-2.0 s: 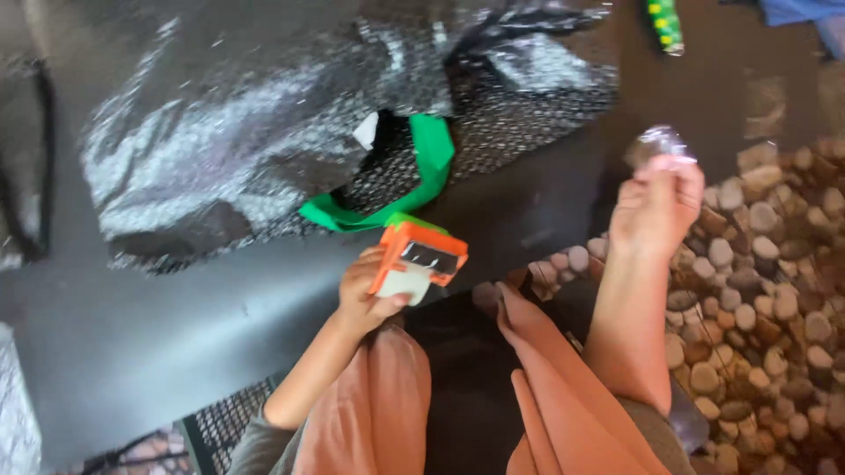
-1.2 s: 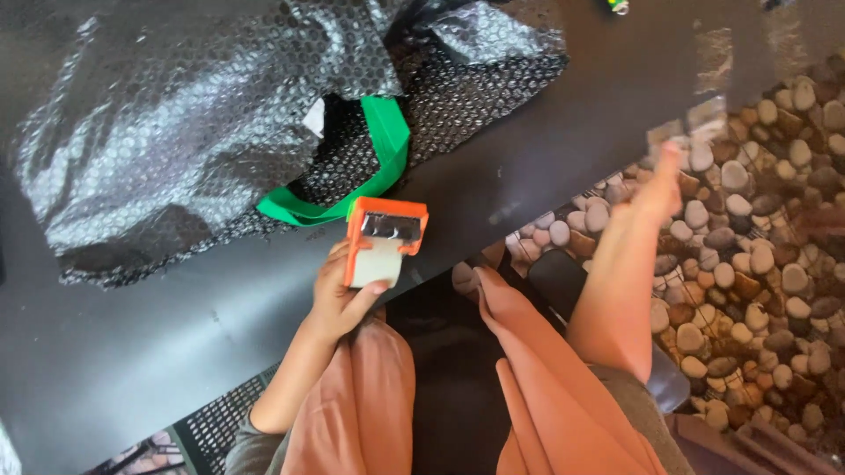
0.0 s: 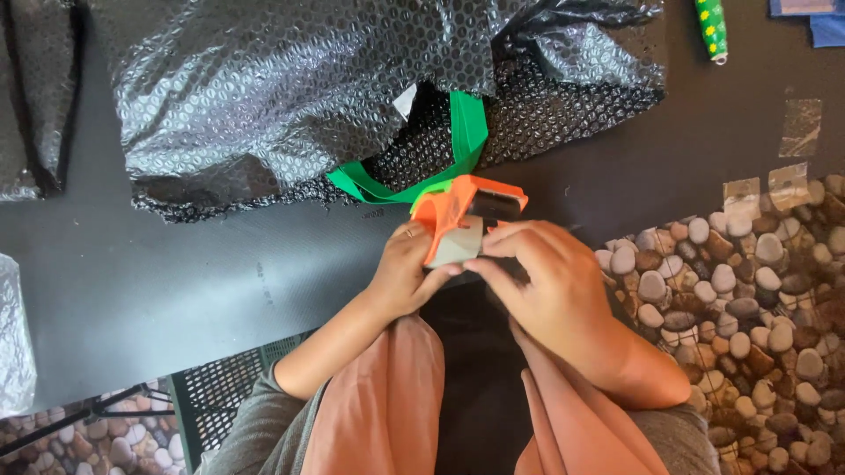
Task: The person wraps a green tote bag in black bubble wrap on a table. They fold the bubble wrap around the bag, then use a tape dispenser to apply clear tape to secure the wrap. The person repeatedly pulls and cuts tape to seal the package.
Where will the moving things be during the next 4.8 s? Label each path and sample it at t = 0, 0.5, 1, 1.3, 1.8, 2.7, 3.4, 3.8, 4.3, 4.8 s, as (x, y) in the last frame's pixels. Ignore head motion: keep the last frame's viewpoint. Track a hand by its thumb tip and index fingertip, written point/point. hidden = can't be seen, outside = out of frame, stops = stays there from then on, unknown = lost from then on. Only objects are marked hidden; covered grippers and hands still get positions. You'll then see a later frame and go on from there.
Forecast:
orange and green tape dispenser: (462, 220) (466, 229) (466, 230) (452, 243) (450, 240) (464, 227) (464, 231) (463, 236) stops
clear tape piece: hidden hidden (513, 198) (538, 200) (704, 210) stops
left hand: (460, 267)/(432, 261) (462, 277)/(436, 262) (456, 278)/(440, 263) (443, 275)/(440, 256) (443, 281)/(441, 258) (473, 277)/(440, 268) (471, 284)/(452, 263) (460, 282)/(449, 262) (455, 289)/(460, 257) (457, 286)/(440, 273)
right hand: (474, 252)/(491, 253) (527, 209)/(547, 212) (495, 187)/(515, 185) (547, 177)/(563, 184) (709, 215)/(704, 229) (505, 223)/(517, 205) (497, 255)/(514, 263) (539, 241)/(564, 247) (500, 200)/(547, 206) (511, 180)/(535, 188)

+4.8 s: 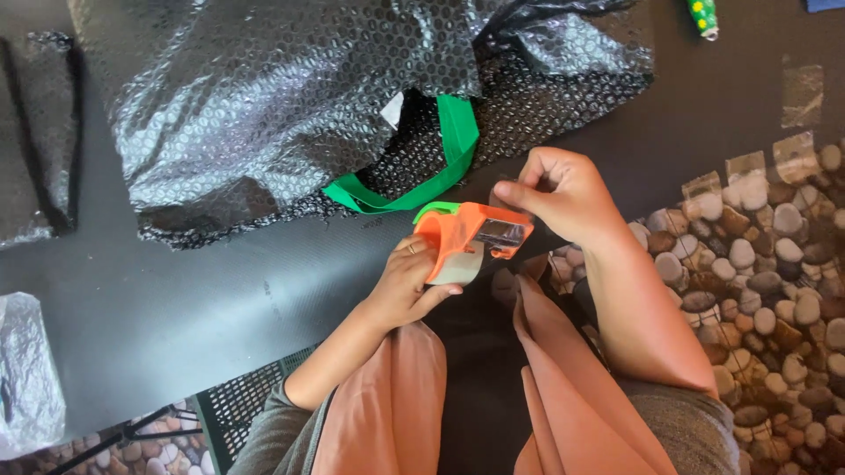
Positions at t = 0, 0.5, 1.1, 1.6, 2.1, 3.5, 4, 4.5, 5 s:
clear tape piece: (508, 195) outside outside stops
clear tape piece: hidden hidden hidden hidden hidden (485, 179) (563, 189) (692, 210) (676, 217)
left hand: (459, 289)/(442, 277) (458, 289)/(458, 269) (461, 288)/(455, 265) (468, 290)/(461, 260) (474, 291)/(448, 286) (464, 294)/(437, 284) (459, 295)/(441, 283) (462, 294)/(463, 269) (457, 297)/(459, 272)
right hand: (506, 178)/(531, 184) outside outside (490, 239)/(510, 218) (487, 245)/(499, 251) (495, 210)/(529, 188) (544, 192)/(580, 195) (681, 223)/(673, 245) (659, 211)/(650, 237)

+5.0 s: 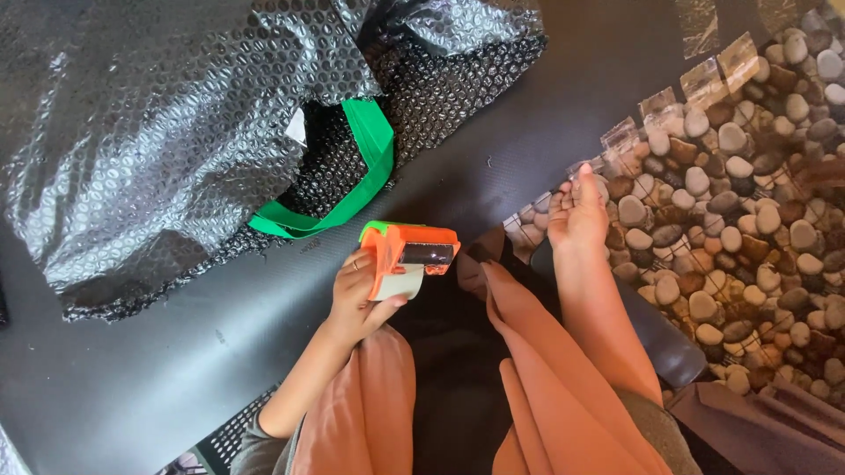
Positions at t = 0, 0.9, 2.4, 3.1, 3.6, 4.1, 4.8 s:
orange and green tape dispenser: (405, 259) (398, 247) (412, 248) (407, 254) (416, 256) (425, 255) (431, 254)
left hand: (404, 300)/(402, 275) (412, 291)/(395, 278) (420, 293)/(394, 288) (412, 297)/(386, 300) (418, 301)/(392, 302) (427, 298)/(406, 295) (431, 294)/(411, 292)
right hand: (588, 164)/(586, 191) (524, 206)/(524, 225) (445, 268)/(462, 273) (432, 201)/(469, 192) (430, 203)/(462, 197) (440, 200)/(473, 199) (446, 198)/(481, 197)

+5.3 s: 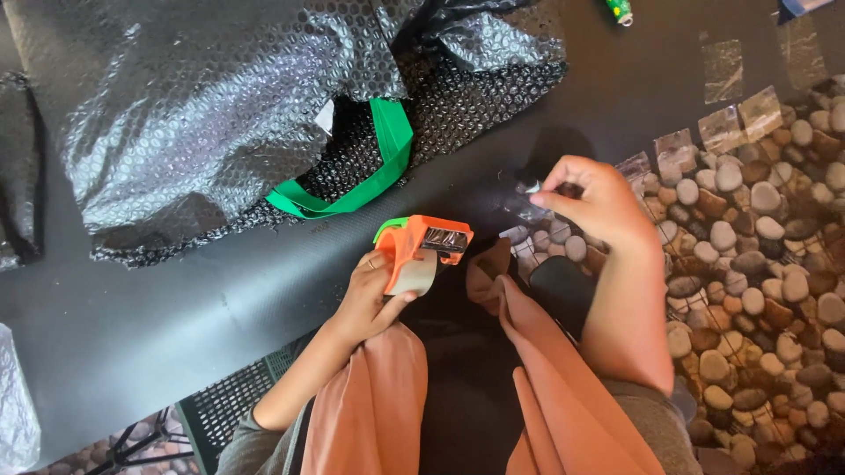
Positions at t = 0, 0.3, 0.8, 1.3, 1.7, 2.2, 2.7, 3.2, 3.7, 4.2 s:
orange and green tape dispenser: (420, 253) (420, 255) (170, 286) (55, 328) (36, 337) stops
black bubble wrap sheet: (291, 103) (291, 103) (291, 103) (291, 103) (291, 103) (278, 114) (268, 129) (224, 143) (265, 125) (329, 124)
green tote bag: (389, 162) (389, 162) (389, 162) (389, 162) (392, 154) (395, 170) (305, 184) (356, 125) (392, 100) (433, 71)
clear tape piece: (531, 201) (553, 215) (570, 206) (564, 209) (564, 209) (564, 209) hidden hidden hidden hidden
left hand: (413, 296)/(393, 293) (407, 299)/(392, 295) (206, 329)/(164, 326) (124, 324)/(56, 343) (269, 236)/(265, 229) (271, 215)/(266, 210) (212, 171)/(199, 163) (161, 232)/(149, 203) (290, 246)/(301, 240) (320, 211)/(322, 206)
right hand: (532, 203)/(541, 192) (568, 215)/(570, 205) (561, 199)/(592, 180) (429, 206)/(419, 170) (385, 212)/(376, 202) (384, 229)/(393, 230) (375, 216)/(369, 167) (304, 25)/(316, 15) (386, 36)/outside (412, 137)/(410, 136)

